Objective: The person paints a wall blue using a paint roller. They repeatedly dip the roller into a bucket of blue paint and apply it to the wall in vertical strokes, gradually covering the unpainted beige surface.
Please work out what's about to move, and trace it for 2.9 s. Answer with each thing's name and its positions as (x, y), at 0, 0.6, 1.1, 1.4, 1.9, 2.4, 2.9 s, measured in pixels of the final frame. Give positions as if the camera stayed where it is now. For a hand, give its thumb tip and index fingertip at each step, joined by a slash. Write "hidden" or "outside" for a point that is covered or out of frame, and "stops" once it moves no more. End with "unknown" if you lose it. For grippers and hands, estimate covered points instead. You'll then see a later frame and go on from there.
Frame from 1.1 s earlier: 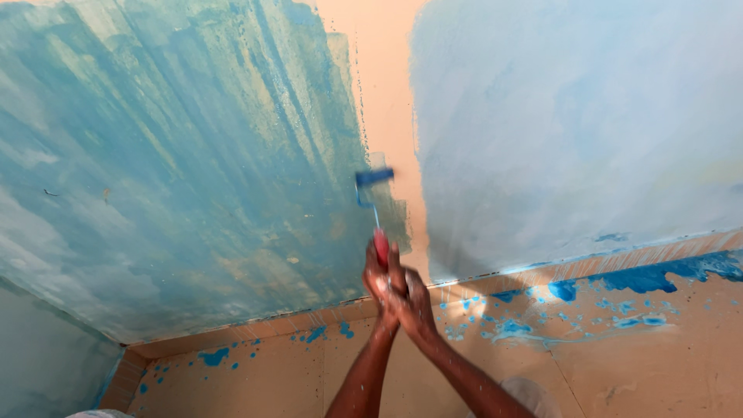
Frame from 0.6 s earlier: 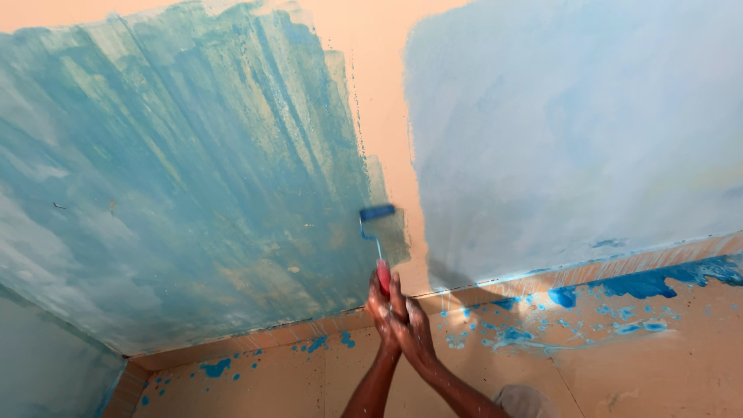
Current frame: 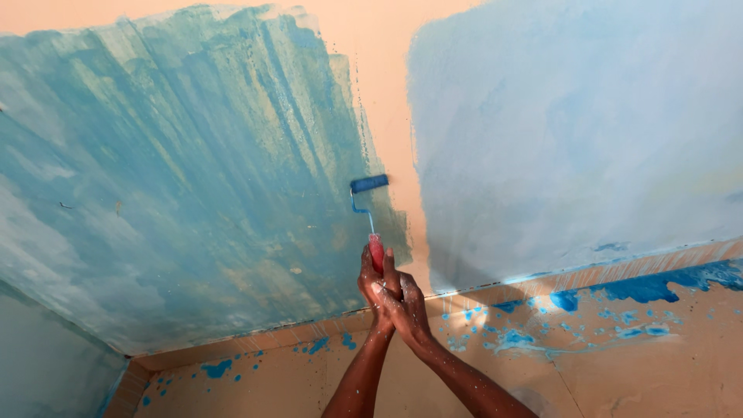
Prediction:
small paint roller with red handle: (369, 215) (361, 175) (371, 207) (377, 231) (373, 206) (372, 205) (359, 147)
left hand: (385, 251)/(375, 242) (381, 213)/(373, 209) (388, 243)/(377, 237) (394, 259)/(377, 252) (389, 240)/(376, 231) (390, 241)/(377, 231) (381, 193)/(371, 187)
right hand: (376, 284)/(387, 270) (367, 255)/(378, 237) (456, 379)/(443, 367) (430, 348)/(429, 327) (378, 297)/(400, 260) (373, 298)/(400, 246) (363, 258)/(393, 202)

